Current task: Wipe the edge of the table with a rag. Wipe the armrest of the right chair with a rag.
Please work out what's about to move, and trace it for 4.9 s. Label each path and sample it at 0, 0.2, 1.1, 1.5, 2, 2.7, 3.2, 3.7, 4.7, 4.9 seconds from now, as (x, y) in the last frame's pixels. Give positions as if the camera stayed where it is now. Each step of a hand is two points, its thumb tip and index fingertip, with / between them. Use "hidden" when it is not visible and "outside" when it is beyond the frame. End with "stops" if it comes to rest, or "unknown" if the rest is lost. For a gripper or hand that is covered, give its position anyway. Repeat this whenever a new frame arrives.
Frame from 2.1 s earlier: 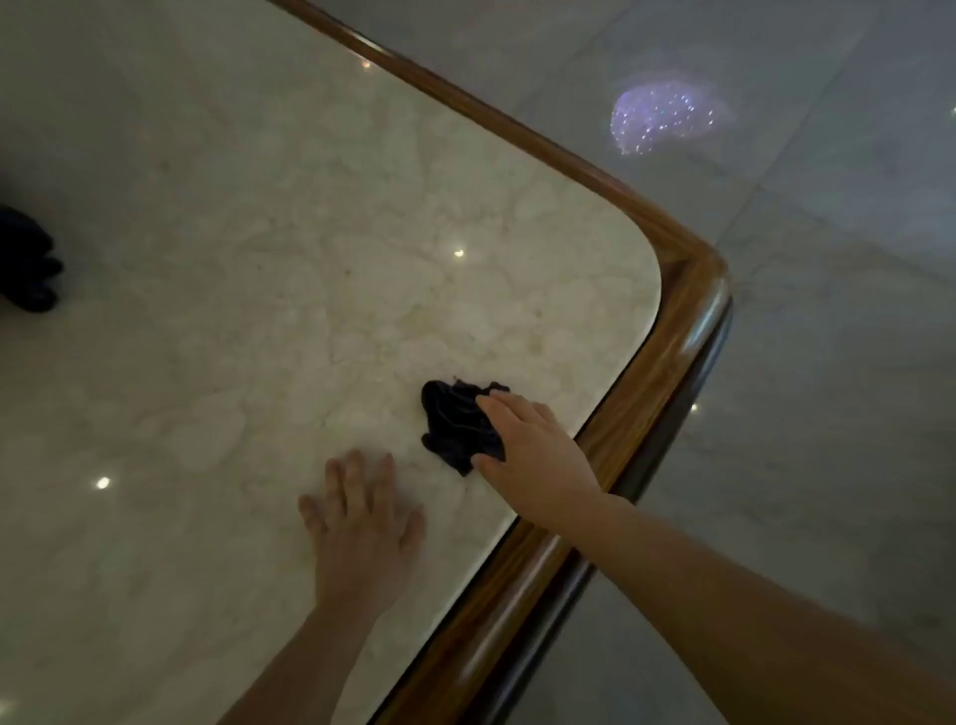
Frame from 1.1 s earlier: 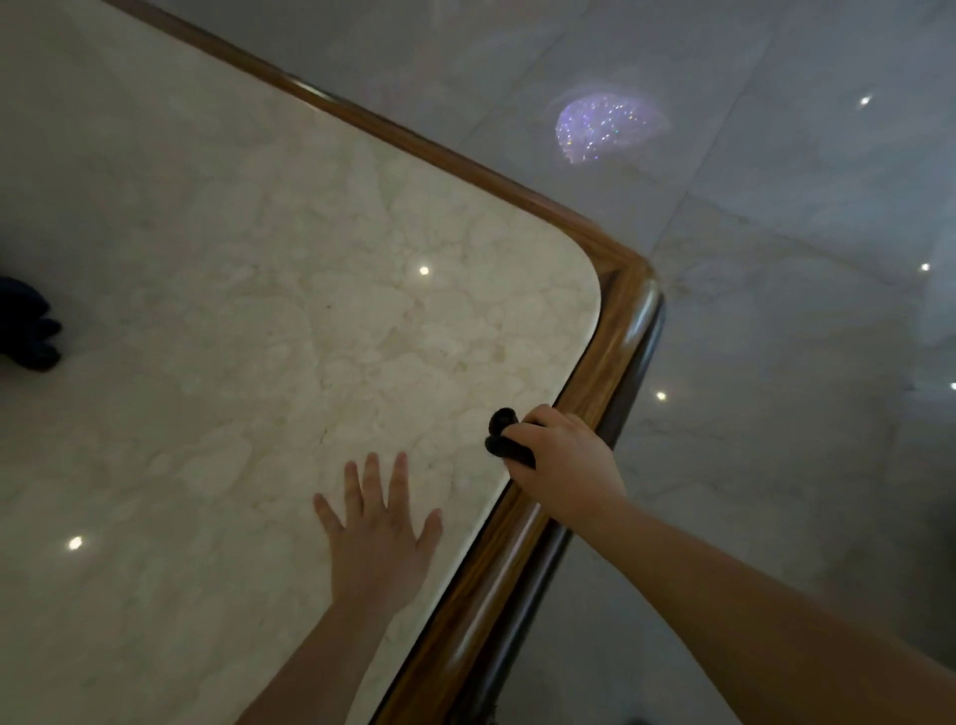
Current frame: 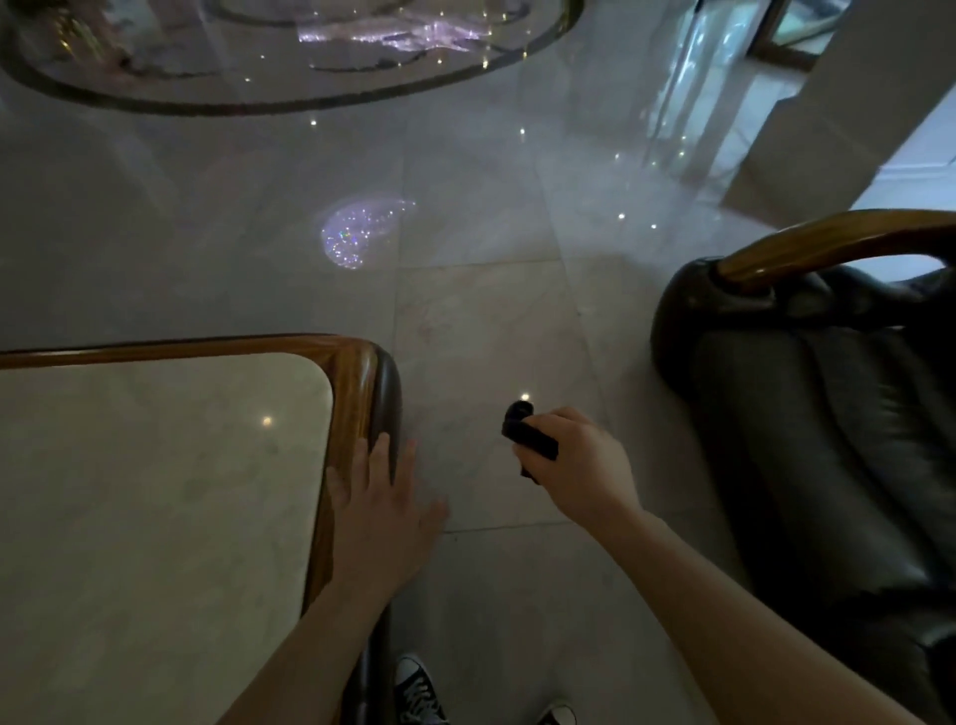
small dark rag: (527, 435) (636, 458) outside outside outside outside outside outside outside outside
left hand: (442, 489)/(410, 447) (525, 494)/(491, 441) (844, 528)/(844, 455) outside outside outside outside outside outside outside
right hand: (516, 441)/(516, 435) (625, 462)/(620, 457) outside outside outside outside outside outside outside outside

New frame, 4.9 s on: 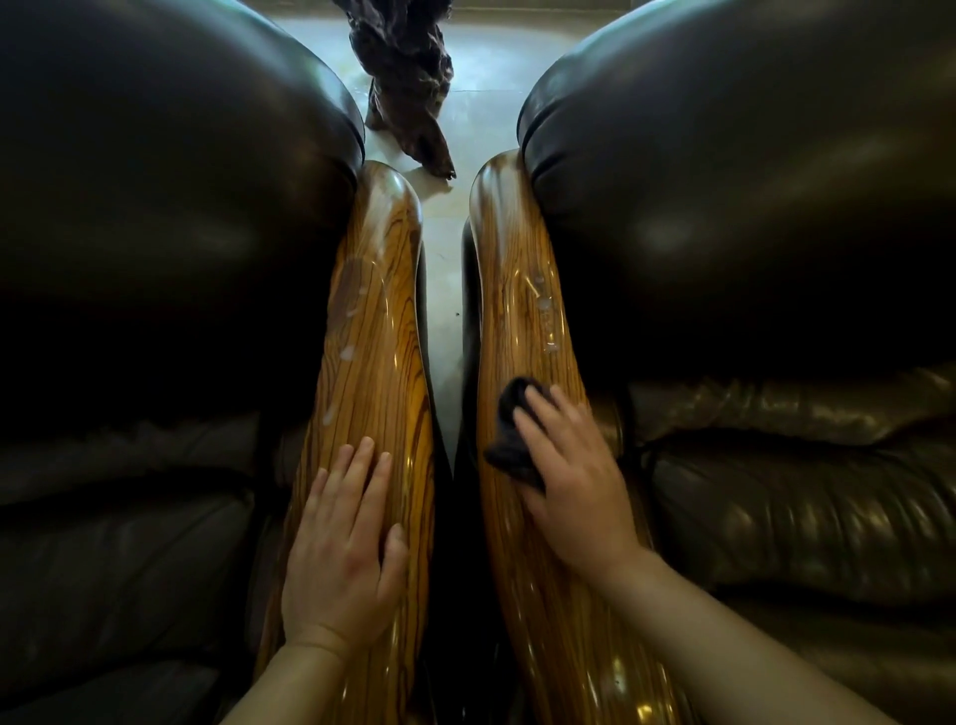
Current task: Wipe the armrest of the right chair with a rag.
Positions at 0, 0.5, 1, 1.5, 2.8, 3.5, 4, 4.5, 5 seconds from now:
small dark rag: (517, 432) (535, 368) (521, 357) (522, 339) (557, 340) (520, 359) (525, 358) (507, 274) (511, 271)
right hand: (518, 471)/(522, 410) (528, 394)/(542, 349) (502, 378)/(525, 327) (509, 363)/(534, 316) (562, 306)/(560, 262) (507, 406)/(494, 359) (508, 415)/(498, 371) (479, 310)/(489, 262) (467, 290)/(466, 258)

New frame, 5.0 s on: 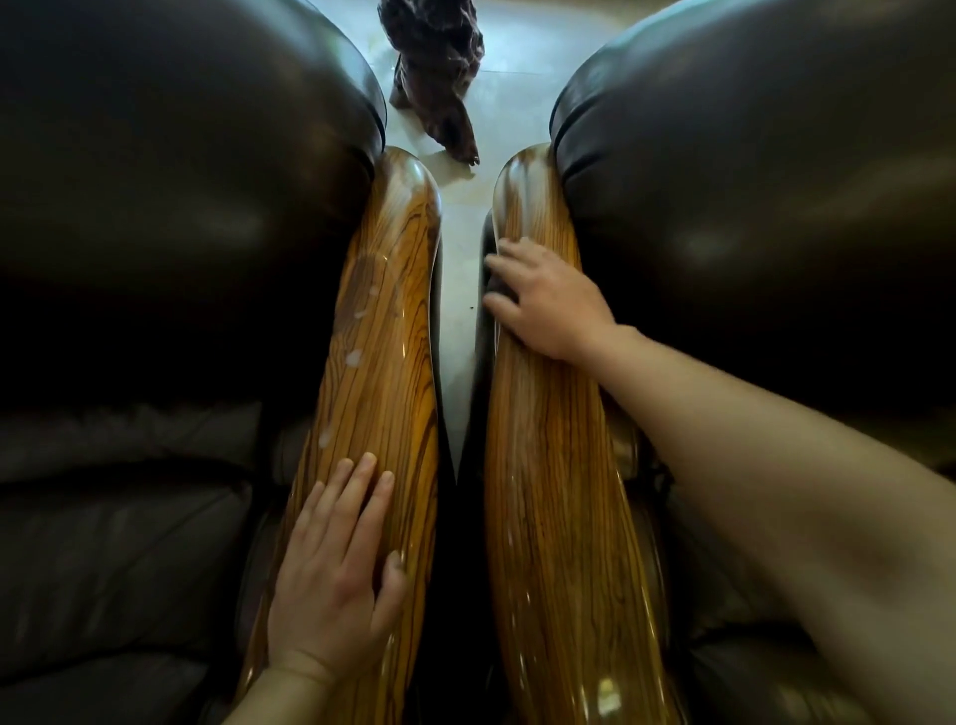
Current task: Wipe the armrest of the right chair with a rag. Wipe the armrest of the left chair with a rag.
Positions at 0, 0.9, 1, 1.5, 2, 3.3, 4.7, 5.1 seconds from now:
small dark rag: (535, 279) (543, 274) (532, 308) (578, 402) (597, 443) (375, 394) (334, 334) (382, 346)
left hand: (398, 553)/(390, 475) (398, 551)/(390, 474) (397, 552)/(389, 473) (397, 553)/(389, 474) (366, 575)/(355, 499) (352, 618)/(346, 544) (359, 509)/(354, 455) (358, 507)/(355, 458)
right hand: (486, 297)/(487, 260) (517, 273)/(554, 244) (499, 330)/(517, 287) (550, 437)/(566, 382) (577, 441)/(595, 414) (351, 449)/(356, 397) (322, 385)/(312, 367) (367, 354)/(367, 316)

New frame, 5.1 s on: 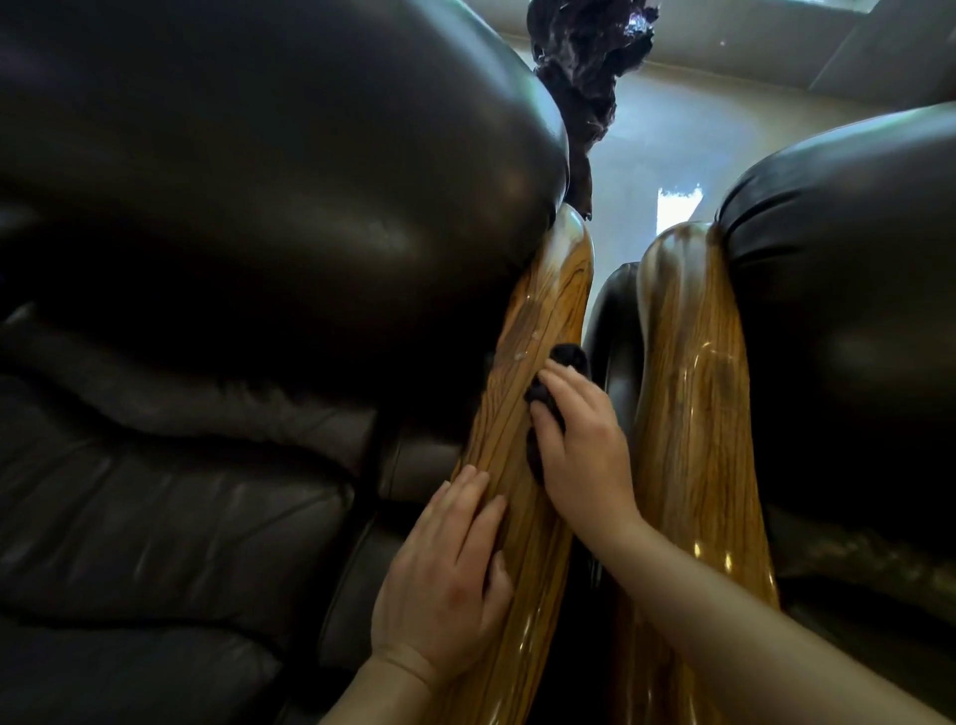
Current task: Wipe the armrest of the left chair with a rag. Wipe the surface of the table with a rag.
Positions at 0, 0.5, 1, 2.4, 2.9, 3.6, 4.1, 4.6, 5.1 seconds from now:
small dark rag: (551, 395) (542, 371) (499, 364) (480, 445) (426, 584) (458, 648) outside outside outside
left hand: (499, 552)/(498, 499) (492, 548)/(492, 496) (493, 550)/(490, 499) outside/(448, 649) outside/(428, 692) outside outside outside outside
right hand: (537, 400)/(540, 362) (533, 415)/(524, 379) (486, 413)/(471, 358) (445, 502)/(449, 444) (401, 669)/(394, 597) (428, 705)/(430, 638) outside outside outside

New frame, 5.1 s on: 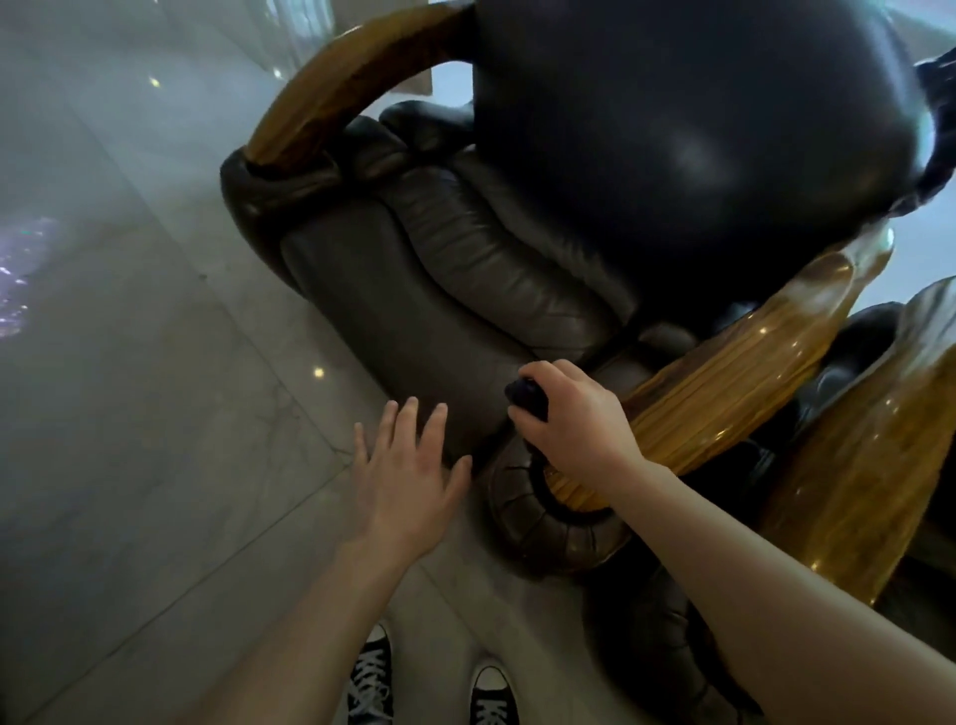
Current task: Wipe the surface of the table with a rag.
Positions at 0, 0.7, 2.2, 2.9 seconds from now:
small dark rag: (526, 399) (97, 557) outside outside
left hand: (468, 450)/(440, 395) (42, 649)/(31, 592) outside outside
right hand: (509, 405)/(516, 365) (56, 568)/(71, 513) outside outside

